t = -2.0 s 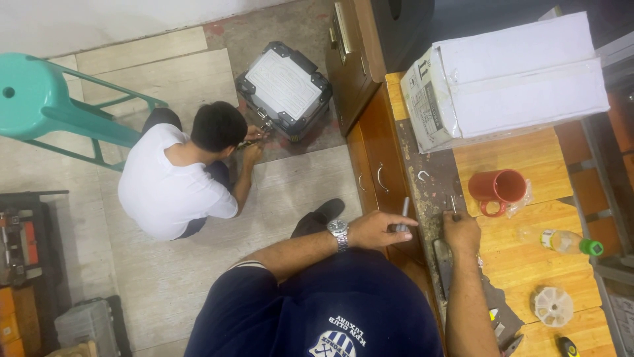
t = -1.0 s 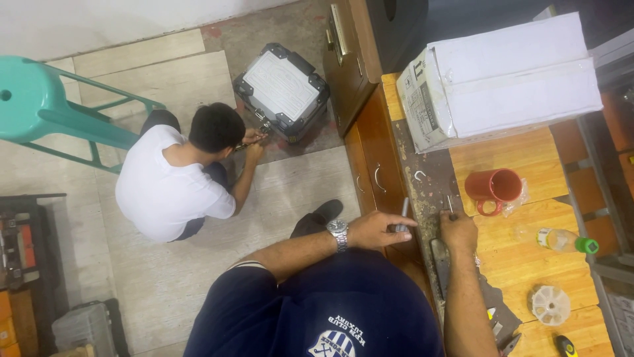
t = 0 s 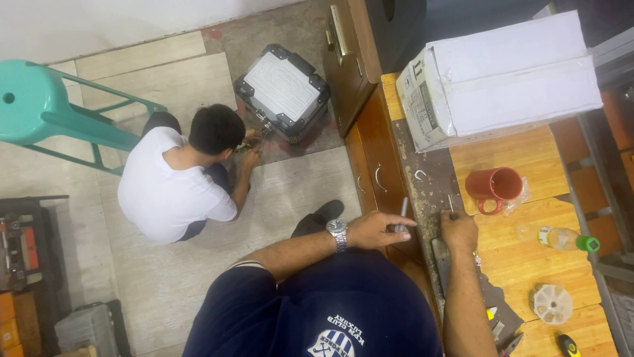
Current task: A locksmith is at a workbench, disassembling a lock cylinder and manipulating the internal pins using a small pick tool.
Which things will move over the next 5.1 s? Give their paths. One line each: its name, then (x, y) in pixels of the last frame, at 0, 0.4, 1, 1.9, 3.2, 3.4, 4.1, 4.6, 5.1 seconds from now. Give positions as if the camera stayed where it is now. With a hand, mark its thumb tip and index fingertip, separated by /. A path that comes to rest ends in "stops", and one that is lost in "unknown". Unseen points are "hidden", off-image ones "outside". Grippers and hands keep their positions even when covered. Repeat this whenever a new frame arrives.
metal lock cylinder with long tailpiece: (400, 224) (401, 224) (401, 224) (399, 224) (412, 203) (409, 199) (429, 197) (456, 223) (455, 234)
thin metal pick tool: (451, 203) (451, 203) (450, 203) (451, 203) (452, 206) (452, 206) (452, 208) (453, 212) (455, 217)
left hand: (407, 238)/(412, 227) (407, 238)/(413, 227) (408, 239)/(414, 227) (406, 240)/(412, 227) (417, 214)/(426, 205) (413, 210)/(425, 202) (426, 197)/(439, 197) (469, 222)/(474, 225) (471, 229)/(468, 226)
right hand: (442, 212)/(447, 216) (443, 212)/(447, 216) (442, 212)/(445, 216) (442, 212)/(445, 216) (443, 213)/(448, 218) (443, 214)/(449, 220) (449, 212)/(449, 221) (453, 227)/(457, 225) (466, 235)/(471, 232)

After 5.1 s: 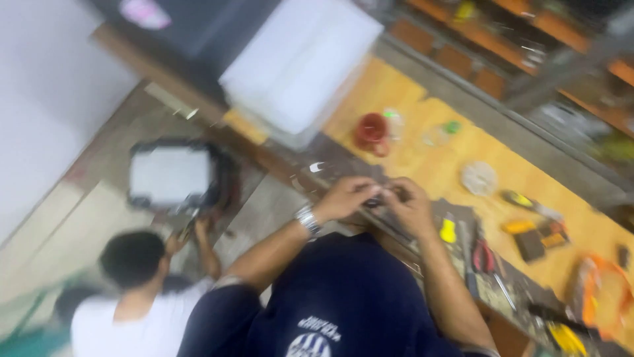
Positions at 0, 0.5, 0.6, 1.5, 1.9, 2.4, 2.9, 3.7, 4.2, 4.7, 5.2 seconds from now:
metal lock cylinder with long tailpiece: (374, 198) (349, 203) (346, 202) (327, 202) (315, 199) (312, 201) (328, 198) (342, 194) (341, 195) (339, 197) (337, 197)
thin metal pick tool: (369, 180) (371, 187) (369, 188) (350, 200) (335, 195) (330, 196) (344, 195) (357, 191) (355, 193) stops
left hand: (380, 187)/(380, 183) (352, 197)/(357, 197) (349, 197)/(354, 195) (332, 193)/(340, 192) (318, 189)/(326, 189) (316, 190)/(324, 190) (336, 188)/(341, 191) (351, 184)/(355, 187) (349, 186)/(353, 188) stops
right hand: (385, 191)/(387, 185) (368, 191)/(371, 185) (364, 191)/(367, 186) (350, 204)/(350, 199) (341, 198)/(341, 195) (335, 197)/(334, 196) (348, 200)/(347, 197) (362, 196)/(361, 194) (360, 198)/(359, 196) (358, 199)/(356, 198) (355, 198)/(353, 197)

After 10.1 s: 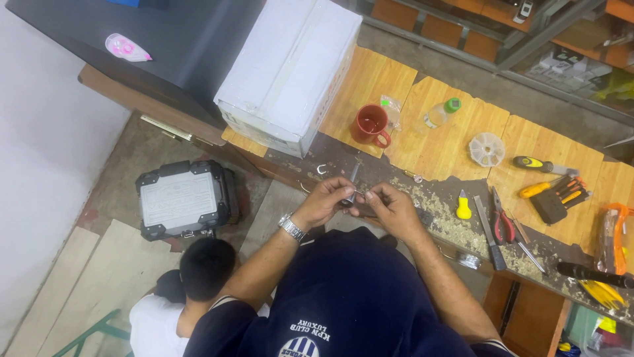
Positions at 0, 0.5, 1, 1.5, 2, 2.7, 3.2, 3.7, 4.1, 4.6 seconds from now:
metal lock cylinder with long tailpiece: (349, 198) (350, 199) (354, 196) (353, 189) (353, 181) (358, 189) stops
thin metal pick tool: (361, 193) (361, 193) (367, 192) (369, 185) (374, 188) (371, 188) stops
left hand: (353, 189)/(357, 190) (355, 190)/(359, 190) (358, 186)/(364, 188) (355, 175)/(365, 178) (351, 170)/(362, 167) (360, 177)/(371, 178) stops
right hand: (367, 193)/(365, 198) (367, 196)/(366, 199) (372, 190)/(368, 194) (377, 187)/(373, 191) (382, 196)/(381, 192) (378, 197)/(378, 193) (373, 195)/(373, 192) stops

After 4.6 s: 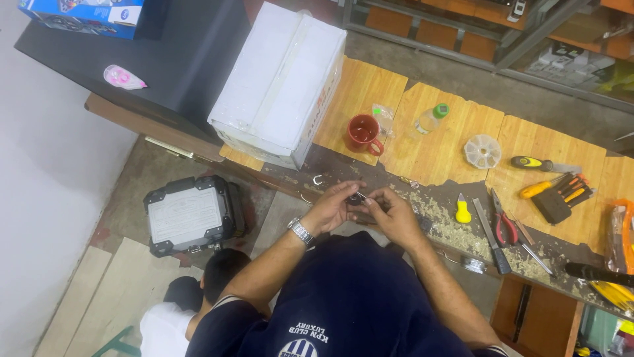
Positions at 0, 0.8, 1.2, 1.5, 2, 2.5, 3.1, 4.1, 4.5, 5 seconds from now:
metal lock cylinder with long tailpiece: (355, 197) (355, 200) (355, 199) (352, 193) (352, 188) (352, 187) (352, 184) (359, 192) (374, 194) (401, 202)
thin metal pick tool: (363, 195) (362, 197) (365, 198) (370, 199) (368, 200) (369, 203) (371, 206) (376, 218) (388, 217) (415, 227)
left hand: (357, 188)/(367, 186) (355, 187)/(367, 187) (348, 182)/(365, 187) (346, 187)/(361, 180) (348, 189)/(361, 179) (350, 190)/(357, 181) (351, 191)/(346, 174) (357, 195)/(352, 183) (373, 196)/(367, 185) (396, 206)/(392, 193)
right hand: (367, 202)/(367, 199) (368, 205)/(367, 202) (370, 205)/(370, 202) (378, 211)/(377, 206) (376, 209)/(376, 205) (378, 213)/(378, 210) (379, 216)/(380, 213) (385, 227)/(386, 224) (395, 227)/(396, 224) (425, 233)/(425, 231)

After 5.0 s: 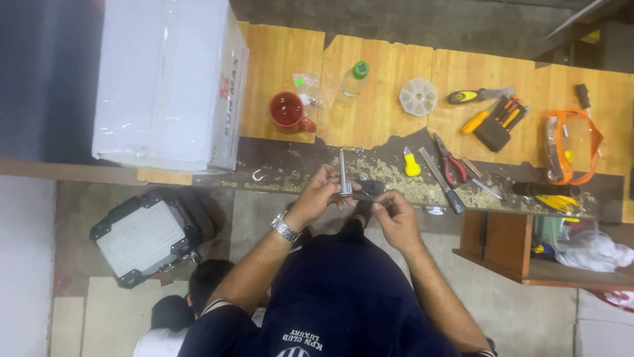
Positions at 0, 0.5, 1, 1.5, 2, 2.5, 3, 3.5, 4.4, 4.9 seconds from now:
metal lock cylinder with long tailpiece: (345, 180) (369, 180) (362, 177) (367, 178) (369, 177) (371, 181) (370, 182) (371, 183) (367, 183) (363, 183)
thin metal pick tool: (366, 199) (385, 201) (380, 173) (379, 158) (384, 157) (383, 159) (383, 159) (385, 161) (382, 161) (377, 161)
left hand: (340, 187)/(333, 174) (364, 185)/(359, 173) (359, 182)/(354, 170) (363, 185)/(356, 173) (367, 186)/(358, 175) (368, 186)/(360, 177) (368, 186)/(360, 179) (369, 186)/(361, 178) (366, 189)/(358, 179) (361, 189)/(354, 180)
right hand: (377, 204)/(376, 201) (396, 198)/(394, 196) (384, 177)/(383, 172) (365, 163)/(360, 176) (366, 165)/(363, 177) (370, 167)/(365, 180) (368, 167)/(363, 181) (371, 166)/(366, 181) (367, 168)/(362, 182) (365, 168)/(358, 181)

